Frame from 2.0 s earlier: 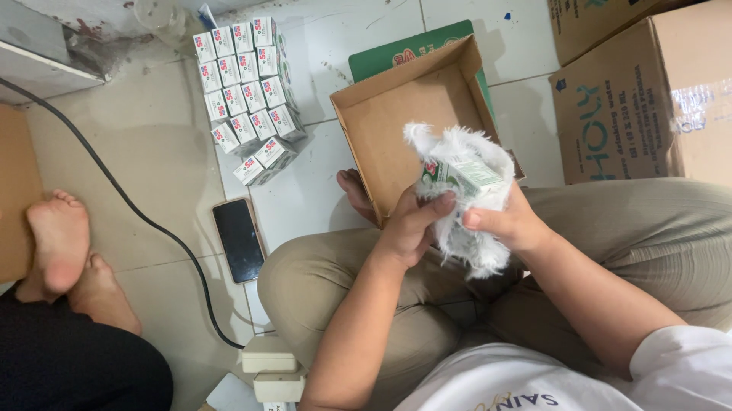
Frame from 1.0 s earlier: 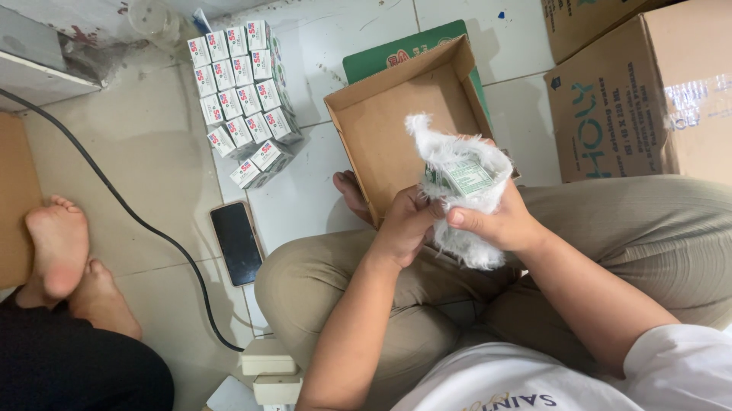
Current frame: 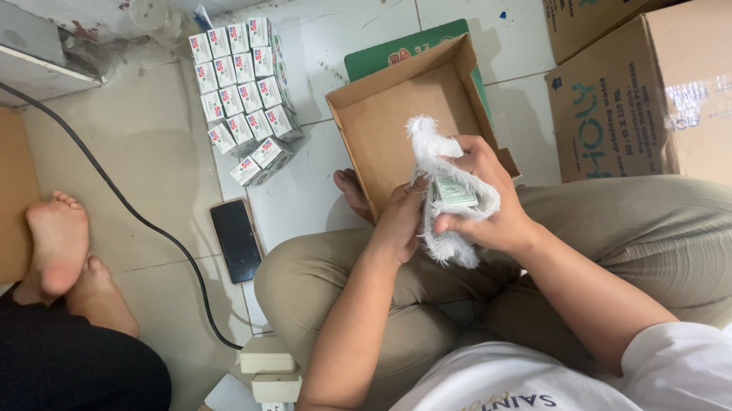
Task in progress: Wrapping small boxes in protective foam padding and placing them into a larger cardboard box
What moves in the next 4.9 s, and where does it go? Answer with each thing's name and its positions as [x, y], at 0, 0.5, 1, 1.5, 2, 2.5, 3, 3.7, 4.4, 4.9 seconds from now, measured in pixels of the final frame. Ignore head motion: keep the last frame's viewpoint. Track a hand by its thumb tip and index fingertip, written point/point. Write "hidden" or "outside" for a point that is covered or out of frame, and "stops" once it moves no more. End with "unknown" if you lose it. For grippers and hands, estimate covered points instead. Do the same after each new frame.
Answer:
small white and green carton: [454, 192] [457, 206] [457, 216] [387, 171] [436, 168] [427, 198] [391, 167] [408, 171] [410, 175] [410, 181]
white fluffy cloth: [451, 196] [457, 193] [448, 197] [402, 165] [444, 185] [435, 187] [403, 177] [413, 188] [431, 188] [427, 189]
left hand: [422, 173]/[437, 197] [436, 182]/[447, 195] [430, 189]/[446, 204] [378, 147]/[351, 159] [454, 186]/[444, 173] [408, 168]/[389, 141] [364, 156]/[358, 149] [401, 139]/[337, 157] [403, 161]/[396, 140] [400, 177]/[387, 140]
right hand: [431, 233]/[449, 174] [426, 241]/[457, 176] [436, 254]/[452, 190] [422, 209]/[406, 168] [476, 168]/[437, 120] [436, 180]/[435, 172] [427, 191]/[412, 156] [432, 168]/[434, 157] [476, 144]/[460, 163] [479, 161]/[460, 185]

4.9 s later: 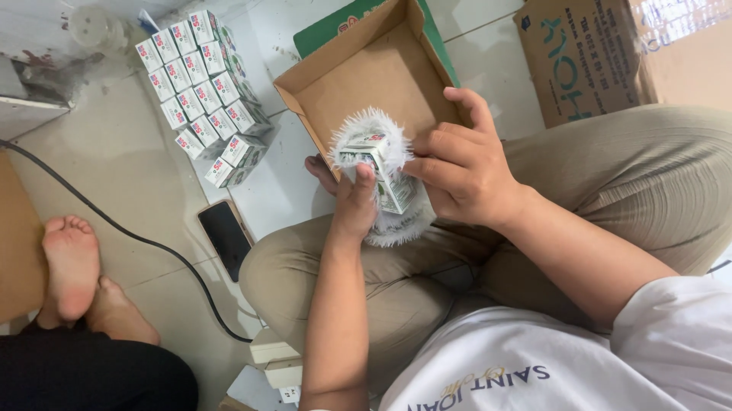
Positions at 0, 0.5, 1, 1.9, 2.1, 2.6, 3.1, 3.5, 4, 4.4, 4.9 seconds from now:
small white and green carton: [379, 171] [374, 164] [376, 151] [388, 163] [384, 165] [350, 157] [317, 150] [317, 147] [310, 149] [304, 138] [325, 152]
white fluffy cloth: [389, 179] [382, 172] [384, 168] [403, 166] [389, 166] [355, 155] [351, 160] [352, 160] [343, 169] [347, 163] [341, 150]
left hand: [363, 170]/[353, 132] [368, 167]/[360, 135] [385, 159]/[377, 141] [368, 140]/[358, 122] [368, 146]/[327, 148] [315, 150]/[323, 142] [297, 143]/[300, 117] [297, 145]/[308, 122] [278, 145]/[295, 120] [269, 138]/[290, 113] [298, 142]/[315, 119]
right hand: [423, 146]/[411, 174] [413, 155]/[406, 168] [418, 148]/[405, 152] [423, 130]/[413, 104] [402, 152]/[381, 122] [385, 185]/[364, 147] [471, 88]/[477, 40] outside [349, 170]/[352, 106] [356, 159]/[357, 166] [368, 168]/[343, 151]

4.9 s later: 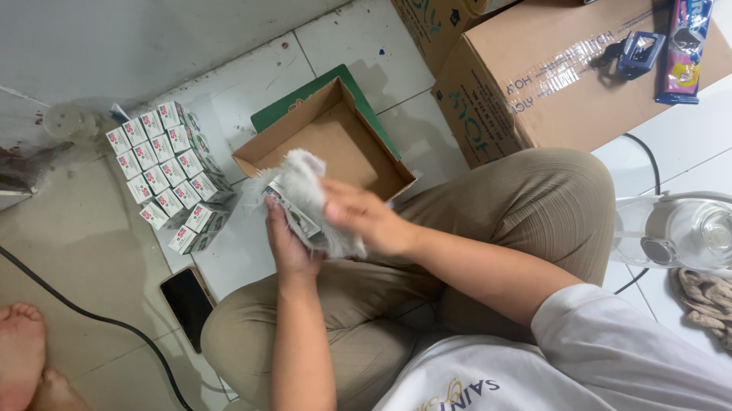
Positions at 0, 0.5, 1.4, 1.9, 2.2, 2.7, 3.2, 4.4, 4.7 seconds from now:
small white and green carton: [294, 209] [271, 201] [278, 199] [280, 217] [278, 207] [287, 193] [302, 195] [311, 192] [304, 196]
white fluffy cloth: [307, 205] [280, 198] [293, 202] [292, 208] [296, 211] [321, 193] [318, 204] [332, 210] [322, 208]
left hand: [270, 202]/[284, 183] [252, 200]/[268, 183] [261, 190]/[285, 175] [257, 202]/[286, 180] [248, 205]/[275, 183] [281, 199]/[277, 184] [287, 201]/[305, 191] [299, 187]/[271, 212] [281, 188]/[268, 215]
right hand: [327, 217]/[307, 206] [311, 290]/[287, 224] [308, 275]/[293, 208] [308, 265]/[298, 218] [327, 230]/[308, 224] [337, 179]/[330, 169] [311, 226]/[317, 195] [322, 186]/[340, 191] [308, 233]/[329, 195]

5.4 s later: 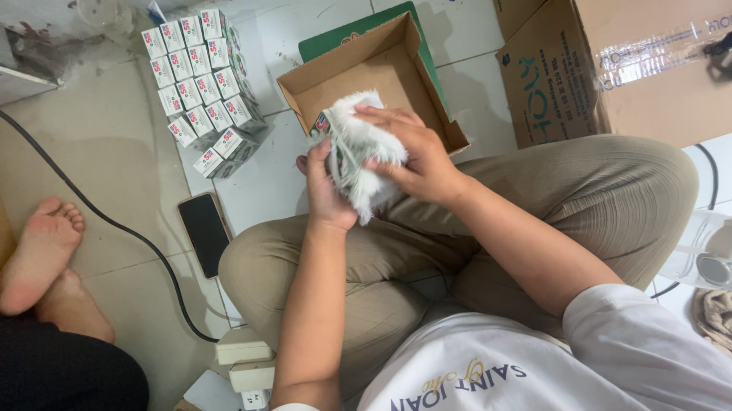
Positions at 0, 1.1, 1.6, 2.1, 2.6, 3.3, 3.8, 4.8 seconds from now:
small white and green carton: [339, 146] [362, 136] [362, 131] [362, 126] [361, 121] [362, 146] [363, 161] [352, 151]
white fluffy cloth: [365, 148] [386, 129] [367, 129] [391, 146] [359, 126] [367, 126] [367, 150] [356, 139]
left hand: [323, 138]/[298, 156] [368, 171]/[363, 142] [368, 158]/[364, 152] [374, 172]/[385, 167] [355, 152]/[327, 117] [392, 159]/[367, 133] [381, 176]/[376, 163] [369, 169]/[352, 134]
right hand: [360, 165]/[362, 134] [448, 75]/[389, 64] [358, 168]/[364, 99] [401, 124]/[372, 104] [388, 127]/[390, 126] [376, 151]/[367, 115] [385, 161]/[358, 113] [379, 149]/[356, 116]

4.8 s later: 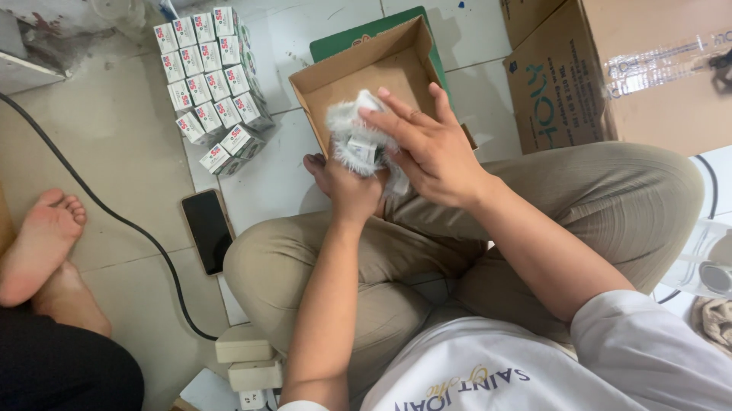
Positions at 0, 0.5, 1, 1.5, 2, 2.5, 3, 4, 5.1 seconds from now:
white fluffy cloth: [366, 137] [366, 138] [364, 136] [363, 128] [364, 130] [359, 127] [353, 126] [365, 127] [359, 132]
left hand: [378, 167]/[362, 132] [382, 156]/[352, 133] [387, 158]/[360, 131] [385, 149]/[365, 123] [384, 152]/[364, 128] [380, 149]/[357, 124] [377, 144]/[348, 116] [378, 148]/[366, 126] [378, 153]/[349, 115]
right hand: [390, 146]/[369, 112] [402, 127]/[385, 96] [393, 135]/[370, 120] [404, 148]/[363, 134] [403, 150]/[365, 138] [401, 126]/[371, 125] [388, 139]/[367, 151] [398, 129]/[376, 143] [398, 130]/[386, 123]

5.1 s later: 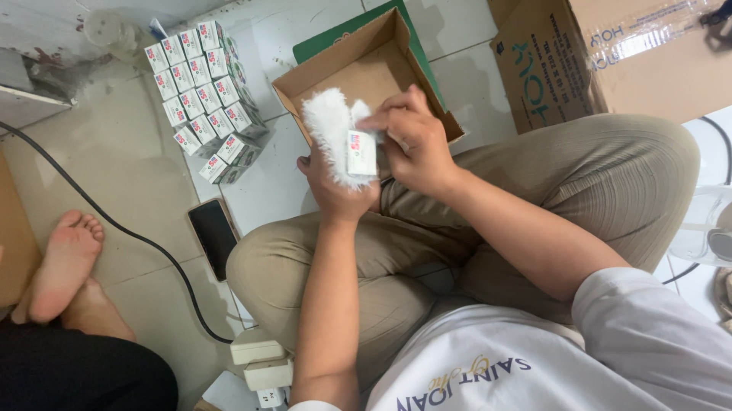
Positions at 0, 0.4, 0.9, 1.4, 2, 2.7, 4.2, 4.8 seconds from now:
small white and green carton: [361, 153] [354, 144] [351, 146] [343, 141] [344, 154] [322, 136] [353, 155] [350, 158]
white fluffy cloth: [342, 137] [340, 128] [341, 131] [339, 133] [369, 148] [378, 141] [365, 157] [363, 157]
left hand: [366, 155]/[330, 122] [364, 148]/[322, 115] [363, 143]/[331, 121] [377, 140]/[332, 123] [330, 147]/[338, 135] [283, 141]/[314, 117] [330, 131]/[332, 134] [342, 138]/[334, 140]
right hand: [381, 131]/[366, 127] [385, 121]/[376, 112] [374, 149]/[367, 148] [369, 158]/[361, 162] [387, 135]/[380, 121] [417, 92]/[409, 86] [384, 146]/[370, 147] [385, 146]/[379, 156]

